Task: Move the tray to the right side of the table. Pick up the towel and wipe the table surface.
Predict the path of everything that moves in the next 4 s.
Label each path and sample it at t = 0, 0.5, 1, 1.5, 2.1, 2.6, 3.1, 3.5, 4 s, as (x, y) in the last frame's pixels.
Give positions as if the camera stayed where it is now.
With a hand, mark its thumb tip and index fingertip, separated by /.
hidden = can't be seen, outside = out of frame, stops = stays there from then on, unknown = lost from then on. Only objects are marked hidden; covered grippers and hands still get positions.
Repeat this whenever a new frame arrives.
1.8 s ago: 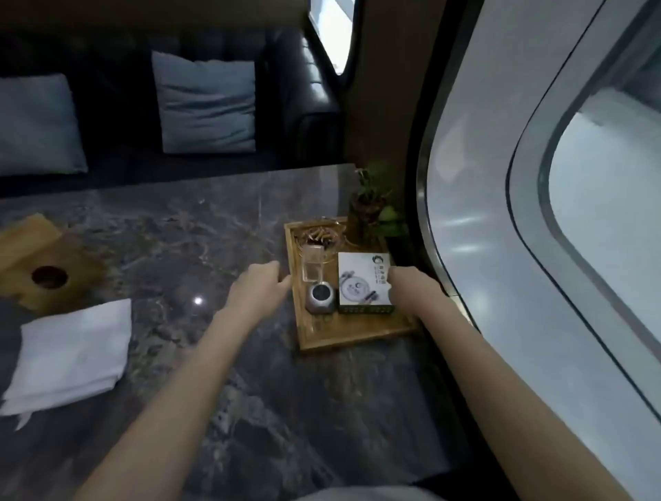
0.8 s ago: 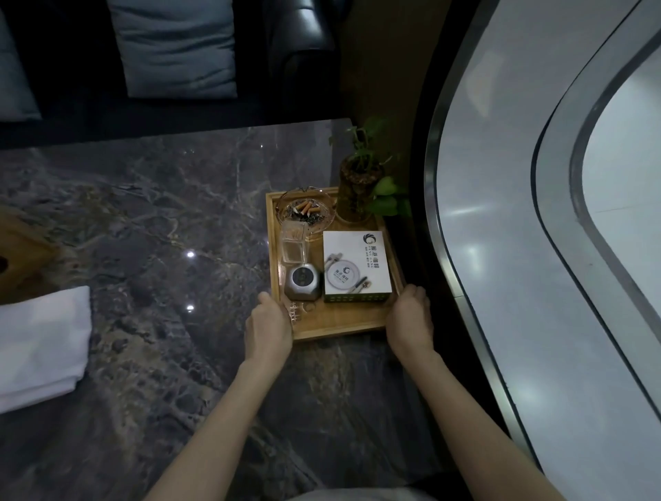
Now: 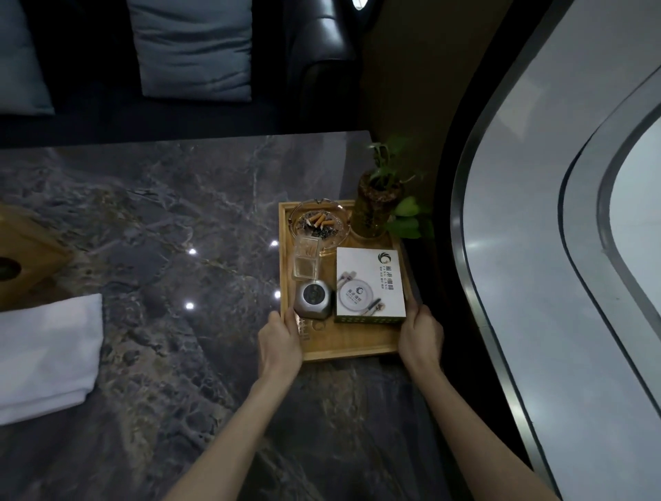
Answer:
wooden tray with plant, ashtray and small items: (344, 278) (278, 260) (192, 293) (183, 315) stops
left hand: (288, 305)/(292, 322) (210, 300)/(218, 319) (109, 338)/(123, 352) (101, 361)/(109, 380) (93, 363)/(105, 371) (103, 359)/(103, 376) outside outside (6, 377)/(6, 386)
right hand: (416, 299)/(407, 314) (356, 282)/(352, 291) (268, 309)/(268, 324) (257, 336)/(257, 352) (243, 340)/(260, 352) (249, 337)/(259, 355) (8, 298)/(22, 311) (62, 341)/(74, 296) (45, 342)/(57, 323)

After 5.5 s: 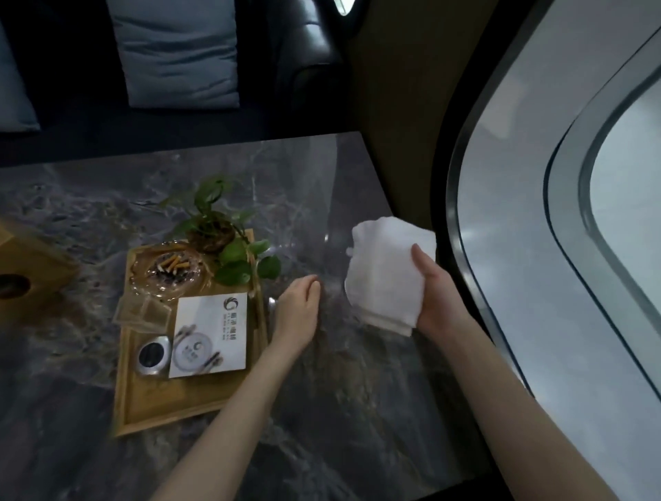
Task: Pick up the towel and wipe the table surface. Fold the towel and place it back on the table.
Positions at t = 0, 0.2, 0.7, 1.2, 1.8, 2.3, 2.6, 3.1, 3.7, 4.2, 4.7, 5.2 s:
white folded towel: (387, 274) (410, 237) (354, 242) (362, 239) (342, 219) (356, 221) (344, 204) (337, 228) (338, 230) (345, 241) (328, 290) (130, 373)
left hand: (314, 280)/(315, 271) (317, 276)/(301, 254) (314, 283)/(297, 270) (313, 285)/(296, 269) (313, 284)/(293, 268) (313, 283)/(290, 271) (313, 285)/(290, 273) (314, 284)/(291, 271) (315, 281)/(292, 260) (324, 278)/(314, 268) (289, 295)/(313, 287) (64, 391)/(77, 347)
right hand: (409, 242)/(381, 248) (419, 207)/(411, 217) (338, 242)/(344, 225) (334, 247)/(356, 222) (312, 233)/(328, 205) (339, 235)/(345, 207) (317, 217)/(330, 191) (328, 264)/(322, 231) (335, 270)/(339, 268) (360, 220)/(355, 228) (358, 268)/(351, 269) (183, 319)/(163, 314)

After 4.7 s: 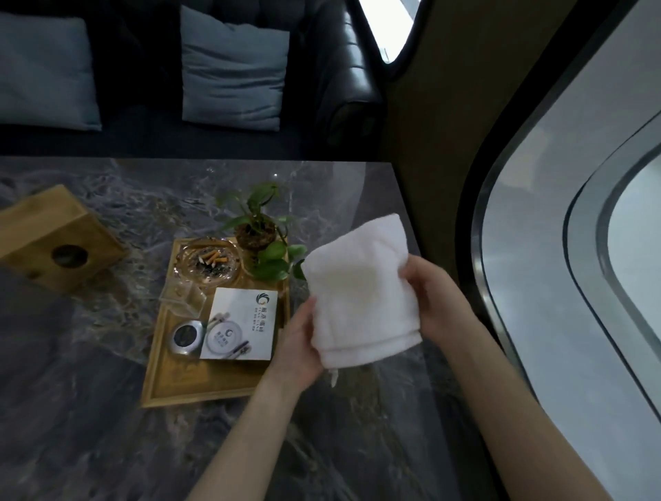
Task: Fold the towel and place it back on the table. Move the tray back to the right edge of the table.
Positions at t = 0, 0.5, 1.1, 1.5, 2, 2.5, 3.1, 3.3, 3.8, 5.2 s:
wooden tray with plant, ashtray and small items: (221, 316) (221, 316) (221, 316) (221, 316) (221, 316) (221, 316) (221, 316) (221, 316) (226, 312) (238, 304)
white folded towel: (362, 292) (190, 339) (73, 347) (92, 356) stops
left hand: (324, 293)/(347, 290) (130, 344)/(143, 309) (20, 343)/(33, 322) (16, 368)/(13, 345) (60, 382)/(57, 353) (55, 347)/(67, 337) (162, 372)/(142, 347) (166, 382)/(148, 359) (157, 385)/(150, 374) (160, 334)/(175, 343)
right hand: (393, 274)/(386, 275) (234, 299)/(216, 292) (105, 313)/(103, 312) (127, 335)/(146, 319) (67, 376)/(106, 335) (90, 353)/(107, 340) (294, 352)/(311, 337) (292, 364)/(308, 348) (286, 364)/(291, 364) (305, 315)/(301, 341)

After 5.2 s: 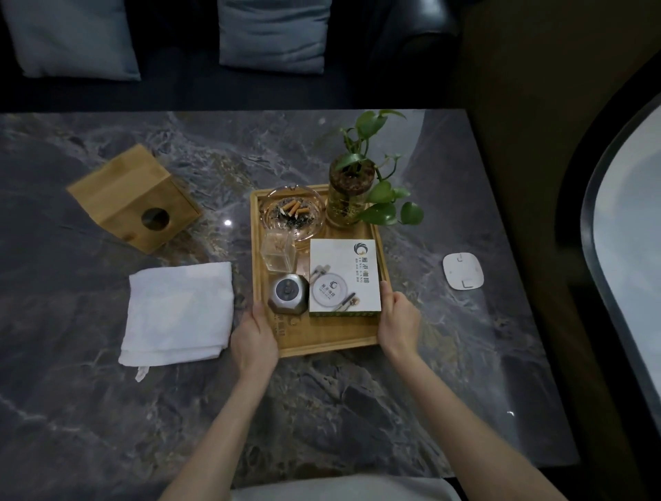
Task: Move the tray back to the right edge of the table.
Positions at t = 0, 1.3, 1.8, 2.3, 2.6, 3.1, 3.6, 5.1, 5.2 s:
wooden tray with plant, ashtray and small items: (319, 268) (459, 272) (456, 274) (455, 277) (454, 277) (462, 277) (468, 263) (464, 232) (463, 232)
left hand: (253, 297)/(261, 304) (410, 291)/(412, 309) (414, 297)/(415, 317) (416, 299)/(400, 314) (417, 301)/(398, 315) (447, 339)/(405, 300) (466, 335)/(413, 286) (460, 295)/(417, 252) (458, 294)/(416, 251)
right hand: (387, 280)/(380, 305) (534, 286)/(513, 309) (525, 298)/(518, 311) (537, 318)/(529, 310) (537, 317)/(528, 309) (518, 340)/(533, 311) (516, 328)/(535, 299) (512, 287)/(523, 268) (509, 288)/(521, 269)

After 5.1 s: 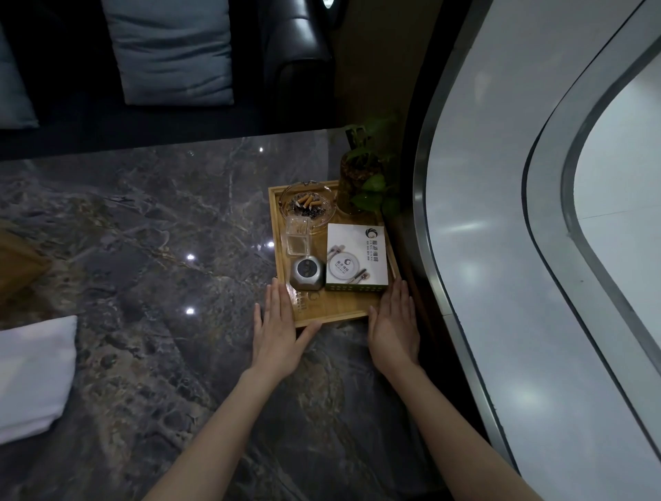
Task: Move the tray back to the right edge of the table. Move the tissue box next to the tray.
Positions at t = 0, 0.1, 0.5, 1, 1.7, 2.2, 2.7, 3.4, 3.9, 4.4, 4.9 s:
wooden tissue box: (13, 264) (13, 264) (13, 264) (13, 264) (13, 264) (13, 264) (23, 261) (27, 252) (112, 239) (278, 307) (340, 396)
left hand: (321, 319)/(278, 279) (320, 318)/(277, 278) (320, 313)/(277, 275) (316, 316)/(281, 275) (171, 292)/(169, 310) outside outside outside outside (188, 348)/(173, 306) (292, 458)/(274, 395)
right hand: (375, 303)/(392, 280) (373, 305)/(392, 281) (373, 298)/(391, 277) (373, 306)/(392, 281) (227, 285)/(245, 299) outside outside outside (43, 210)/(61, 230) (268, 320)/(269, 311) (367, 433)/(362, 422)

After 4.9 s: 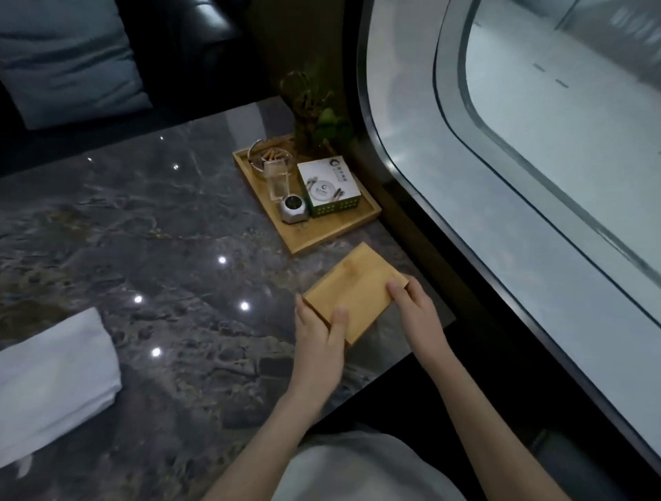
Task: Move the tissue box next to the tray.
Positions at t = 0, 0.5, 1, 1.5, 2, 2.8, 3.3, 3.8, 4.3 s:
wooden tissue box: (354, 292) (366, 300) (369, 298) (359, 302) (353, 301) (349, 302) (353, 300) (360, 276) (368, 257)
left hand: (346, 300)/(311, 285) (368, 310)/(329, 294) (357, 312)/(322, 291) (326, 288)/(324, 300) (313, 301)/(322, 311) (308, 293)/(308, 304) (338, 314)/(316, 282) (347, 284)/(329, 252) (352, 256)/(343, 224)
right hand: (389, 275)/(382, 276) (403, 288)/(394, 284) (421, 287)/(401, 278) (389, 255)/(378, 257) (361, 243)/(347, 255) (366, 293)/(370, 265) (362, 326)/(377, 288) (367, 298)/(386, 266) (371, 275)/(392, 248)

